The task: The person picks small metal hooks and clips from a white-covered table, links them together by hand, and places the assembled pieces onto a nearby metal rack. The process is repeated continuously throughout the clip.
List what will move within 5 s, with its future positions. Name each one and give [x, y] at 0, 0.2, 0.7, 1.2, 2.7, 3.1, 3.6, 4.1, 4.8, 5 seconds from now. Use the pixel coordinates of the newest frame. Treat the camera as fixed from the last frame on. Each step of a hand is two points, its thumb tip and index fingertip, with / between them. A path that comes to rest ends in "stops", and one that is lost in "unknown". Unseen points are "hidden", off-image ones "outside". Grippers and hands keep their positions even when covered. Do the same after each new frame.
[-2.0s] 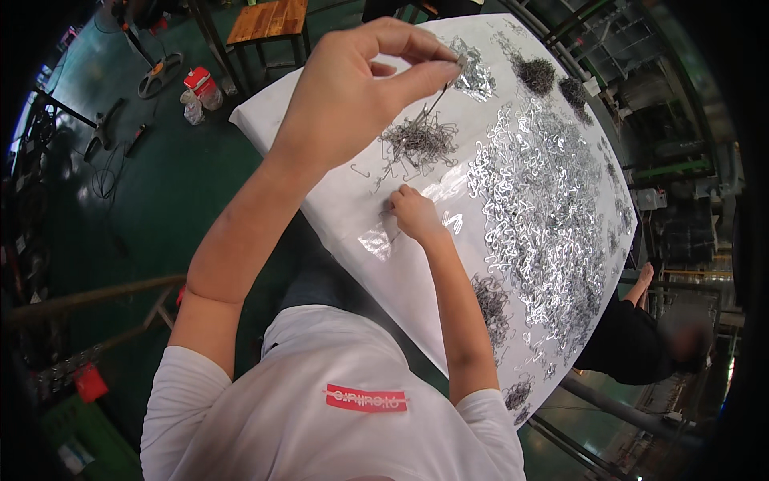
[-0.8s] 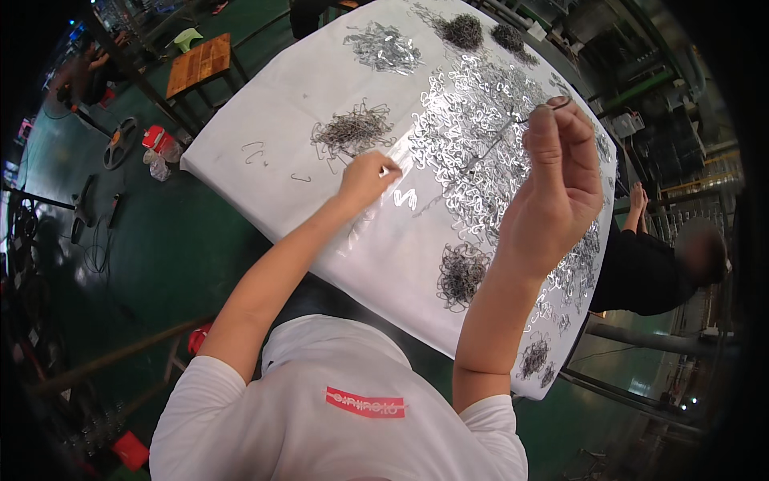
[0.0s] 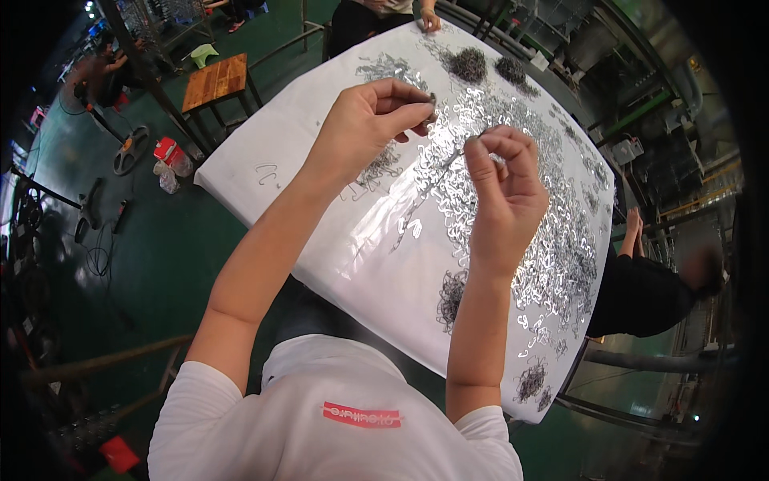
long chain of linked hooks and clips: [430, 189] [408, 186] [341, 101] [260, 118] [372, 199] [402, 210] [463, 207] [429, 305] [340, 409] [339, 374]
dark wire hook: [478, 138] [442, 126] hidden hidden hidden hidden hidden hidden hidden hidden
flat silver clip: [433, 106] [439, 96] [349, 39] [278, 22] [413, 106] [464, 111] hidden hidden hidden hidden
dark wire hook: hidden hidden hidden hidden [450, 103] [492, 89] [572, 117] [612, 209] hidden hidden
flat silver clip: hidden hidden hidden hidden hidden hidden hidden [415, 218] [375, 222] [351, 279]
left hand: [423, 114]/[423, 112] [433, 102]/[432, 91] [334, 49]/[341, 37] [254, 38]/[267, 25] [403, 121]/[403, 104] [449, 122]/[445, 101] [392, 157]/[390, 148] [416, 227]/[411, 214] [379, 229]/[379, 221] [347, 283]/[350, 275]
right hand: [465, 144]/[473, 146] [430, 139]/[439, 141] [390, 136]/[388, 134] [344, 198]/[349, 196] [460, 109]/[446, 100] [488, 105]/[482, 103] [573, 136]/[565, 122] [634, 263]/[595, 168] [348, 412]/[351, 407] [349, 376]/[350, 373]

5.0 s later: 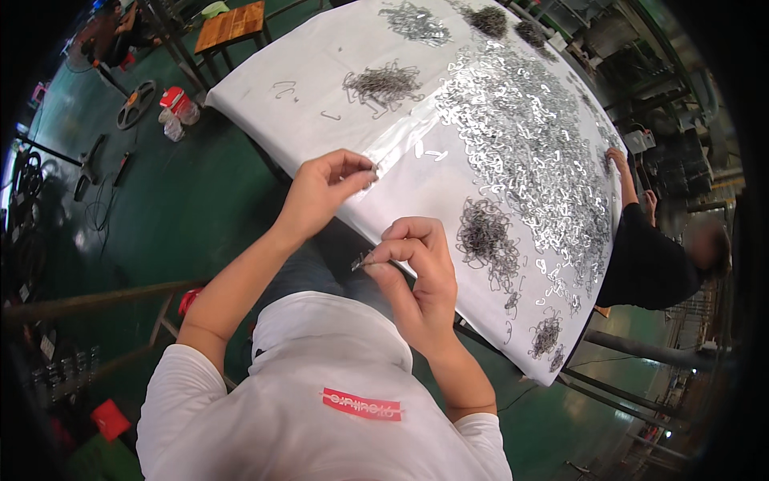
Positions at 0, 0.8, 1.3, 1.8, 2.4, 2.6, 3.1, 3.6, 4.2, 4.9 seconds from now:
long chain of linked hooks and clips: [359, 261] [342, 220] [318, 208] [319, 208] [321, 207] [322, 207] [326, 223] [328, 246] [332, 250] [338, 249]
handful of flat silver clips: hidden hidden hidden [424, 22] [432, 18] [438, 19] [419, 130] [410, 149] [405, 155] [405, 155]
flat silver clip: [374, 172] [339, 219] hidden hidden hidden hidden hidden hidden hidden hidden
dark wire hook: hidden hidden hidden hidden hidden hidden hidden hidden [386, 112] [357, 238]
left hand: [369, 175]/[372, 169] [333, 223]/[333, 213] [323, 229]/[320, 218] [321, 225]/[319, 212] [323, 220]/[320, 208] [323, 219]/[321, 210] [325, 231]/[324, 224] [328, 248]/[326, 241] [330, 252]/[328, 245] [339, 256]/[337, 245]
right hand: [372, 265]/[374, 259] [347, 225]/[353, 209] [411, 56]/[438, 36] [414, 30]/[421, 23] [429, 22]/[433, 18] [433, 22]/[435, 19] [413, 140]/[416, 131] [394, 158]/[412, 136] [390, 119]/[390, 116] [360, 237]/[360, 233]

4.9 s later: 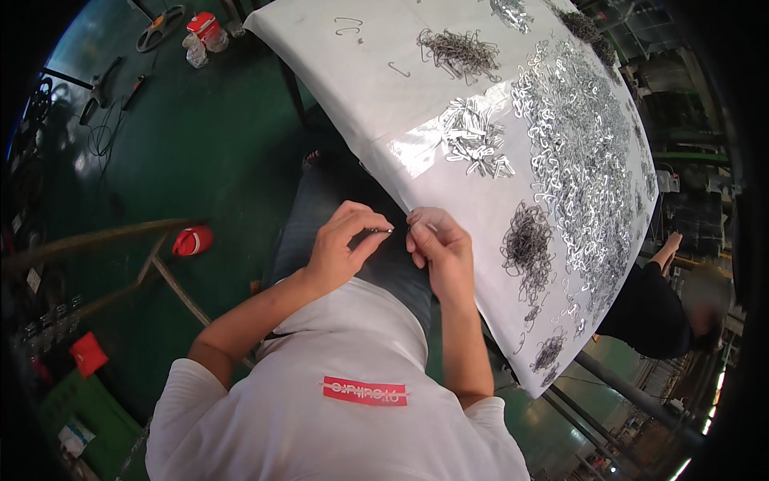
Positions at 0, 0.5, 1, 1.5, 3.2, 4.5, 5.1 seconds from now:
long chain of linked hooks and clips: [384, 230] [397, 232] [397, 233] [405, 236] [391, 216] [410, 224] [415, 219]
dark wire hook: hidden hidden hidden hidden [449, 129] [417, 232] hidden
left hand: [382, 236]/[386, 226] [389, 237]/[393, 222] [466, 143]/[467, 140] [447, 153]/[448, 147] [384, 222]/[389, 213] [462, 126]/[466, 121] [413, 212]/[415, 200]
right hand: [415, 222]/[414, 217] [407, 234]/[408, 231] [400, 246]/[403, 243] [406, 240]/[409, 238] [458, 118]/[454, 120] [415, 235]/[418, 234] [406, 228]/[412, 225]

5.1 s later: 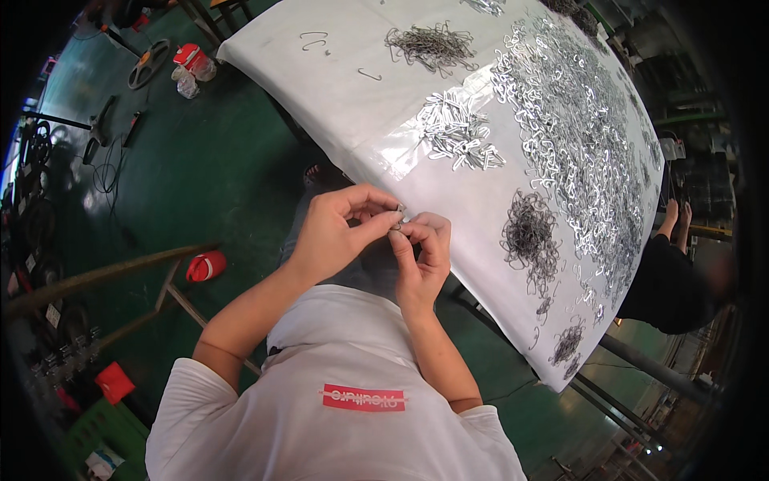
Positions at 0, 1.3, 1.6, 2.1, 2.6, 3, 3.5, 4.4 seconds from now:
long chain of linked hooks and clips: [398, 224] [370, 211] [361, 204] [357, 188] [288, 194] [138, 264] [79, 388] hidden
dark wire hook: hidden [402, 111] [388, 194] [371, 179] [290, 138] [85, 214] hidden hidden
left hand: [393, 217]/[394, 205] [364, 219]/[366, 207] [355, 211]/[357, 199] [350, 195]/[351, 180] [276, 201]/[235, 179] [222, 316]/[198, 321] [298, 352]/[292, 355] [297, 344]/[298, 346]
right hand: [391, 234]/[397, 231] [405, 112]/[401, 116] [393, 194]/[392, 192] [374, 177]/[374, 176] [296, 128]/[289, 127] [74, 203]/[79, 198] unknown

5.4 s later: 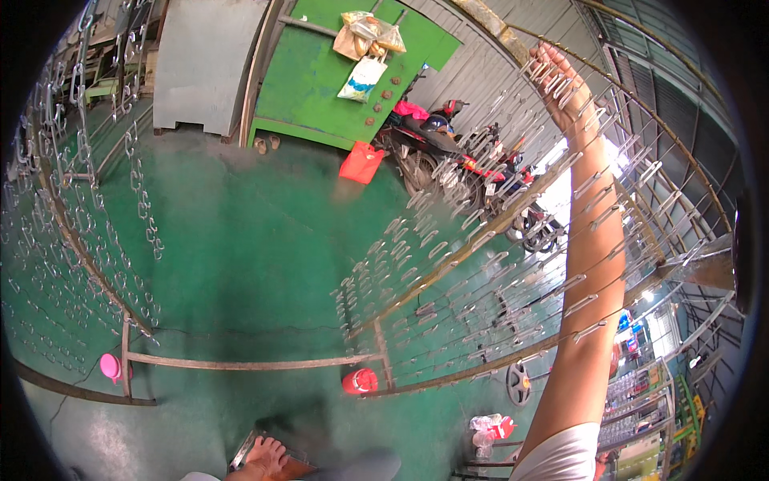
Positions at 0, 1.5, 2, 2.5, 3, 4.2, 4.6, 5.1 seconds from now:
left hand: [287, 458]/[279, 453] [308, 320]/[303, 306] [344, 452]/[351, 450] outside outside outside outside outside
right hand: [551, 53]/[540, 43] [490, 471]/[492, 464] outside outside outside outside outside outside

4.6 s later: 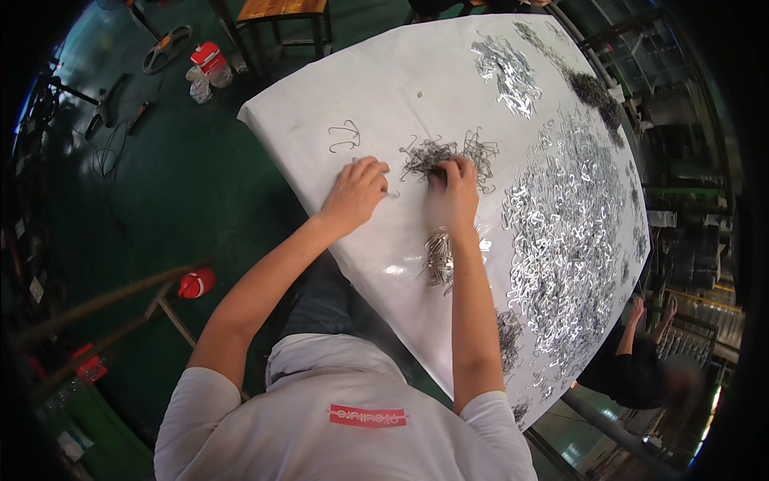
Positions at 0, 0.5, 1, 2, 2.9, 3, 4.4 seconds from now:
tangled bunch of dark wire hooks: [442, 160] [461, 150] stops
single bent wire hook: [390, 194] [342, 134] stops
short chain of hook and clip: hidden hidden hidden [415, 272] [464, 303] [465, 303] [466, 265]
left hand: [384, 196]/[382, 188] [336, 143]/[335, 131] [334, 143]/[333, 127] [420, 215]/[429, 208] [456, 307]/[457, 299] [456, 307]/[458, 301] [472, 261]/[472, 254]
right hand: [436, 177]/[441, 166] [463, 151]/[470, 136] [416, 188]/[425, 166] [408, 279]/[409, 277] [473, 304]/[468, 299] [474, 305]/[469, 299] [463, 271]/[460, 269]

